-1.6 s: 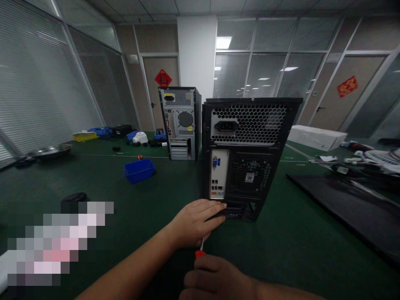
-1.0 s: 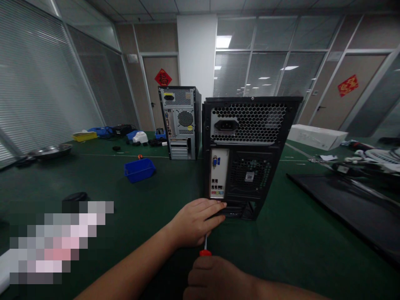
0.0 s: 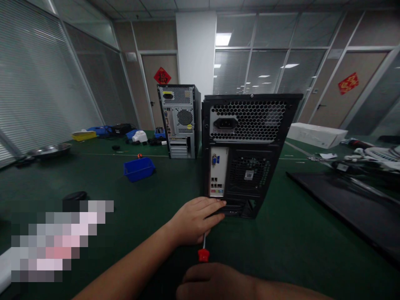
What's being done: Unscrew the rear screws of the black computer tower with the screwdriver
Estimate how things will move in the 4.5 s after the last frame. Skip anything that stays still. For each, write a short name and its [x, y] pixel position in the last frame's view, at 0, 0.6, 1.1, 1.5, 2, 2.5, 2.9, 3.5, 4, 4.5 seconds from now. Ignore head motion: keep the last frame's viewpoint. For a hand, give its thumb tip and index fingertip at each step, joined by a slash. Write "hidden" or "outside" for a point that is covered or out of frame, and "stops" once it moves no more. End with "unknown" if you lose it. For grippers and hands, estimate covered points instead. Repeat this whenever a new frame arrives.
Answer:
right hand: outside outside outside outside outside outside outside outside outside [178, 298]/[191, 289]

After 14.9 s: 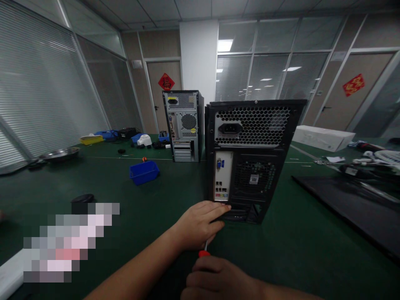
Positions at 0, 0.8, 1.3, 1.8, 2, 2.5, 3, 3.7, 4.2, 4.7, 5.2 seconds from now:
right hand: outside outside outside outside outside outside outside outside outside outside/[191, 299] outside/[184, 296]

